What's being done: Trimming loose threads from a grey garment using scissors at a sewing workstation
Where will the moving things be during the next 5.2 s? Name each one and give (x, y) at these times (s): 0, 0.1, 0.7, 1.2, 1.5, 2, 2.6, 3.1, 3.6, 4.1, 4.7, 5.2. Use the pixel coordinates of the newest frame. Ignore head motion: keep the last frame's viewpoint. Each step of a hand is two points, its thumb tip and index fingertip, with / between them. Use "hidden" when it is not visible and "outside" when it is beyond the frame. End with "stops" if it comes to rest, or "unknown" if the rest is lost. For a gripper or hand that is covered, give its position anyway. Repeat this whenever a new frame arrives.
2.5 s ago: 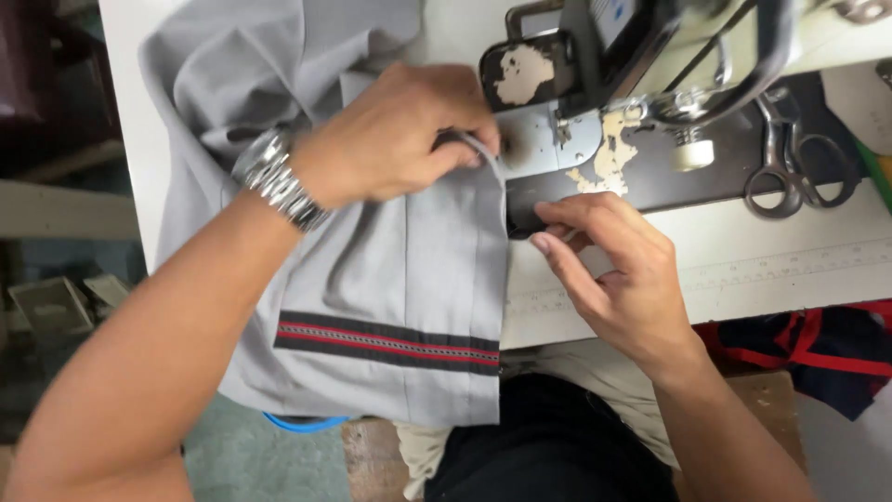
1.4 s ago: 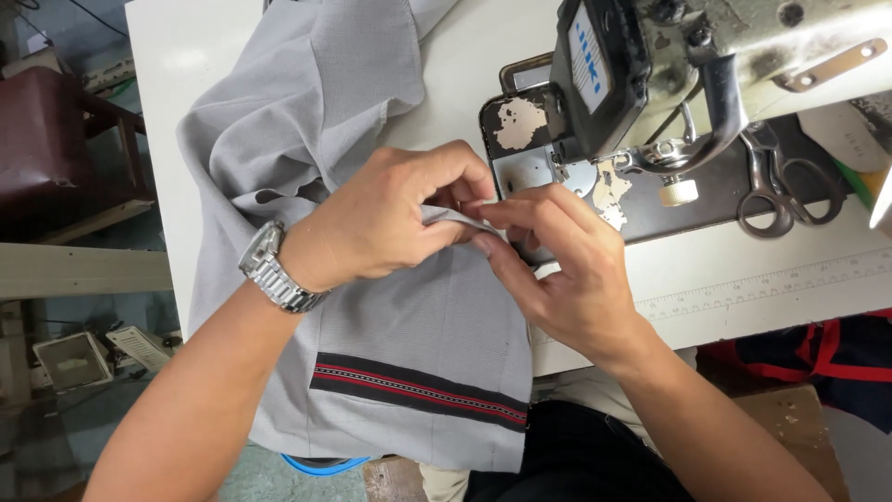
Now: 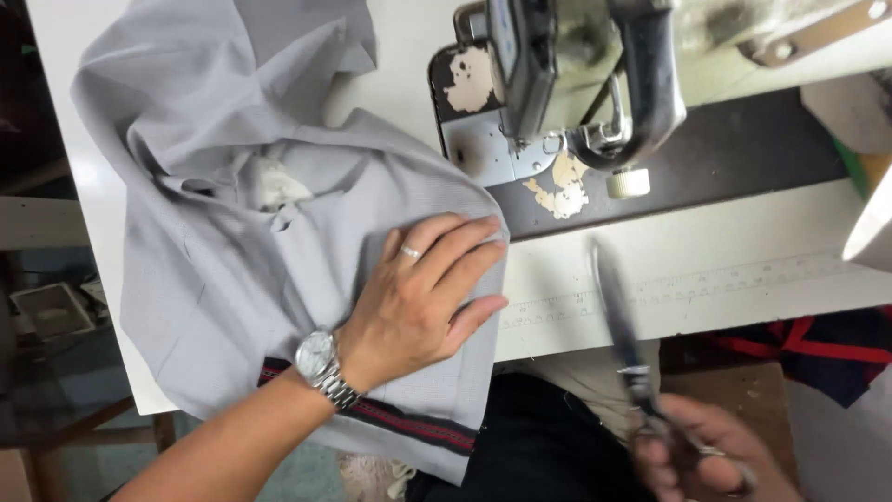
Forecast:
grey garment with red-striped trim: (300, 230) (302, 228) (329, 236) (325, 240) (333, 230) (326, 239) (267, 274) (294, 251) (295, 258) (257, 257) (275, 235) (277, 235)
metal tailor scissors: (638, 383) (586, 385) (587, 373) (575, 370) (582, 368) (690, 349) (748, 140) (716, 193) stops
left hand: (501, 287)/(499, 241) (499, 263)/(501, 249) (491, 227)/(495, 242) (487, 226)/(492, 247) (496, 230)/(496, 246) (532, 330)/(499, 319) (383, 230)/(396, 263) (491, 188)/(488, 149) (400, 107)/(373, 43) (450, 329)/(398, 176) (433, 274)/(465, 234) (430, 265)/(423, 281)
right hand: (713, 458)/(634, 426) (666, 453)/(612, 457) (647, 426)/(593, 443) (631, 419)/(578, 435) (623, 414)/(574, 429) (688, 414)/(673, 394) (727, 182)/(792, 166) (569, 412)/(557, 381) (506, 419)/(529, 410) (483, 262)/(508, 280) (501, 266)/(498, 264) (529, 256)/(527, 257)

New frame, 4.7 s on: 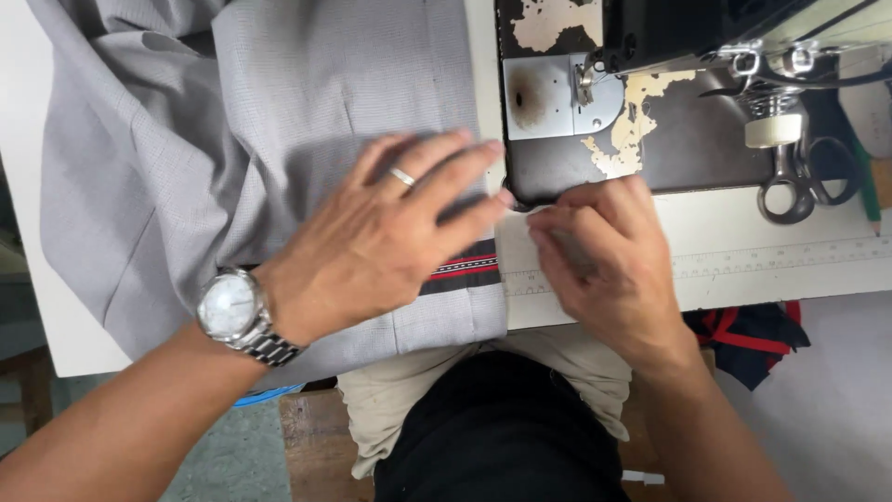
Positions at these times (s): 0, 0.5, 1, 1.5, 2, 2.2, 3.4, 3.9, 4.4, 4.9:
grey garment with red-striped trim: (279, 160) (282, 161) (273, 165) (290, 176) (295, 170) (284, 173) (248, 155) (281, 205) (287, 193) (284, 157)
left hand: (458, 231)/(503, 190) (464, 218)/(455, 235) (445, 223)/(437, 250) (463, 286)/(472, 299) (465, 279)/(463, 307) (461, 274)/(458, 303) (428, 288)/(442, 202) (433, 88)/(416, 8) unknown
right hand: (532, 230)/(533, 226) (560, 222)/(563, 221) (528, 285)/(526, 299) (531, 327)/(514, 314) (504, 328)/(498, 315) (543, 324)/(548, 317) (461, 277)/(461, 205) (489, 377)/(481, 375) (491, 361)/(477, 361) (492, 394)/(545, 388)

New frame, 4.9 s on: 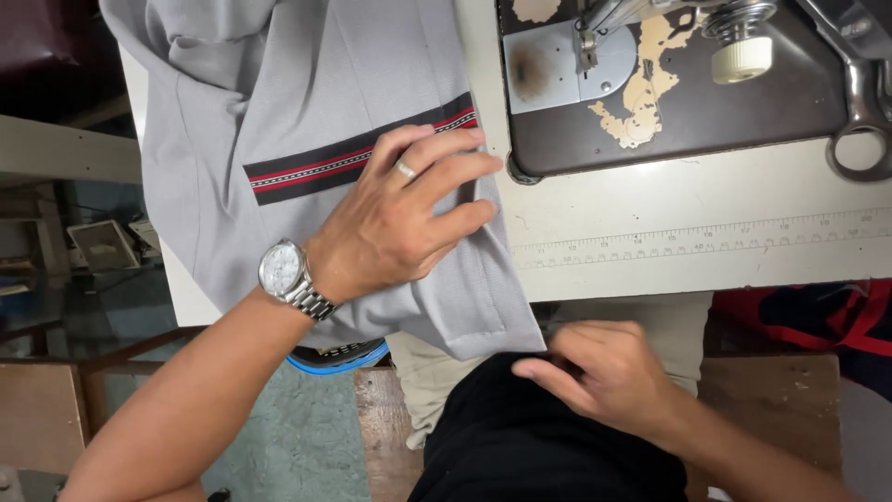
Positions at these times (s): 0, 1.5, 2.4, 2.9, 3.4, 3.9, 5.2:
grey garment with red-striped trim: (321, 146) (312, 149) (327, 146) (332, 149) (312, 139) (282, 123) (326, 176)
left hand: (470, 198)/(486, 194) (479, 188)/(506, 160) (456, 3)/outside outside (422, 54)/(439, 52) (442, 48)/(439, 50) (367, 153)/(359, 149)
right hand: (516, 367)/(573, 365) (542, 211)/(550, 207) (555, 345)/(564, 344) (505, 372)/(546, 389) (538, 295)/(545, 274) (469, 87)/(464, 82) (524, 382)/(520, 362)

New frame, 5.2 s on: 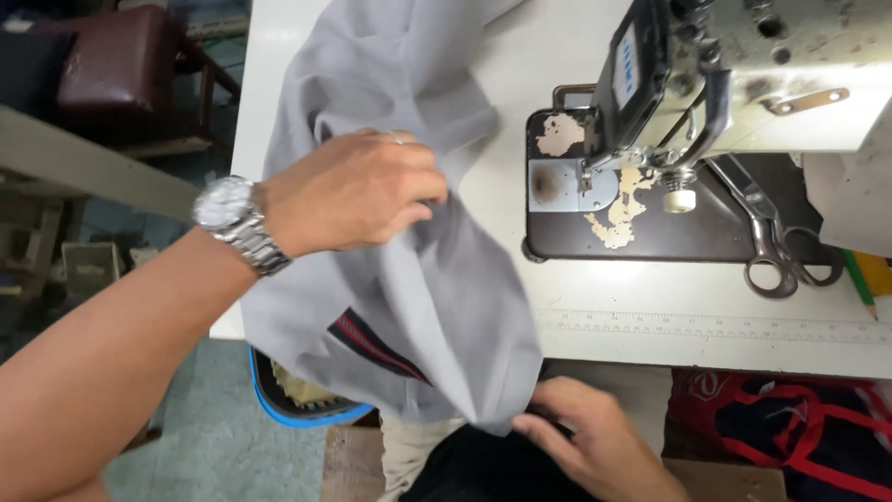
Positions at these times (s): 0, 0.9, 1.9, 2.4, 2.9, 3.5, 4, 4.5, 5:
grey garment with red-striped trim: (390, 223) (368, 215) (11, 380) (450, 252) (452, 345) (526, 407) (496, 398) (507, 327) (511, 316)
left hand: (424, 212)/(419, 209) (346, 377)/(353, 398) outside unknown
right hand: (517, 420)/(514, 405) (510, 233)/(477, 222) (386, 159)/(395, 128) (540, 254)/(543, 218) (740, 205)/(794, 192) (777, 258)/(816, 235) (649, 328)/(675, 317) (568, 354)/(564, 291) (542, 327)/(547, 277)

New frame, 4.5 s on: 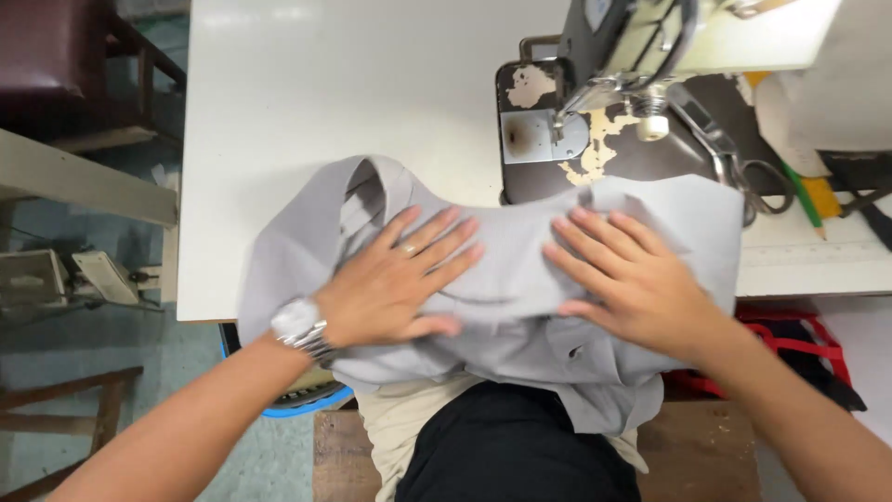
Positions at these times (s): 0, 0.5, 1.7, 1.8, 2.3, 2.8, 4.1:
grey garment with red-striped trim: (495, 286) (499, 279) (499, 278) (500, 283) (496, 286) (502, 294) outside
left hand: (466, 324)/(483, 243) (495, 305)/(509, 231) (429, 269)/(417, 204) (429, 281)/(420, 211) (430, 295)/(425, 225) (431, 299)/(435, 217) outside
right hand: (556, 307)/(548, 245) (530, 282)/(531, 233) (566, 296)/(570, 254) (572, 304)/(577, 253) (562, 343)/(569, 245) (592, 252)/(590, 256) (859, 84)/outside

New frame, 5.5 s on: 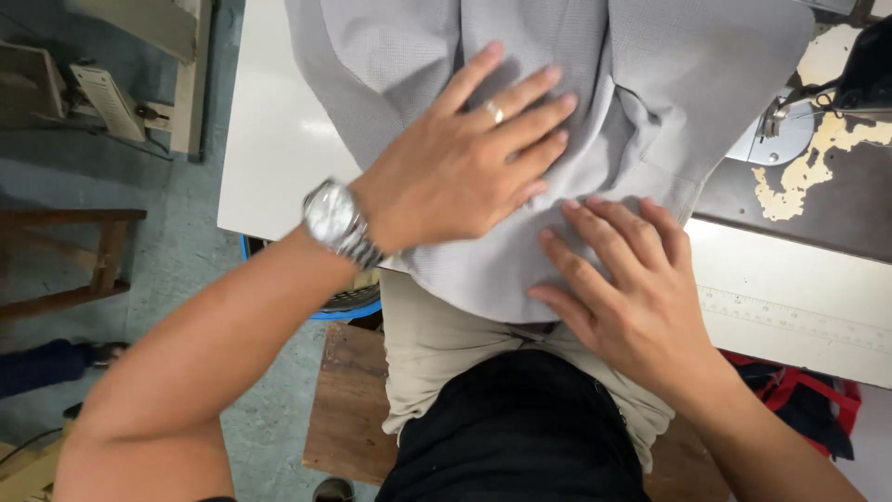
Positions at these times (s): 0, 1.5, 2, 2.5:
grey garment with red-striped trim: (544, 125) (624, 66) (672, 58) (647, 33)
left hand: (549, 187)/(568, 136) (680, 197)/(680, 160) (653, 183)/(711, 89) (679, 433)/(701, 398)
right hand: (527, 283)/(545, 237) (813, 162)/(870, 202) (764, 190)/(841, 155) outside

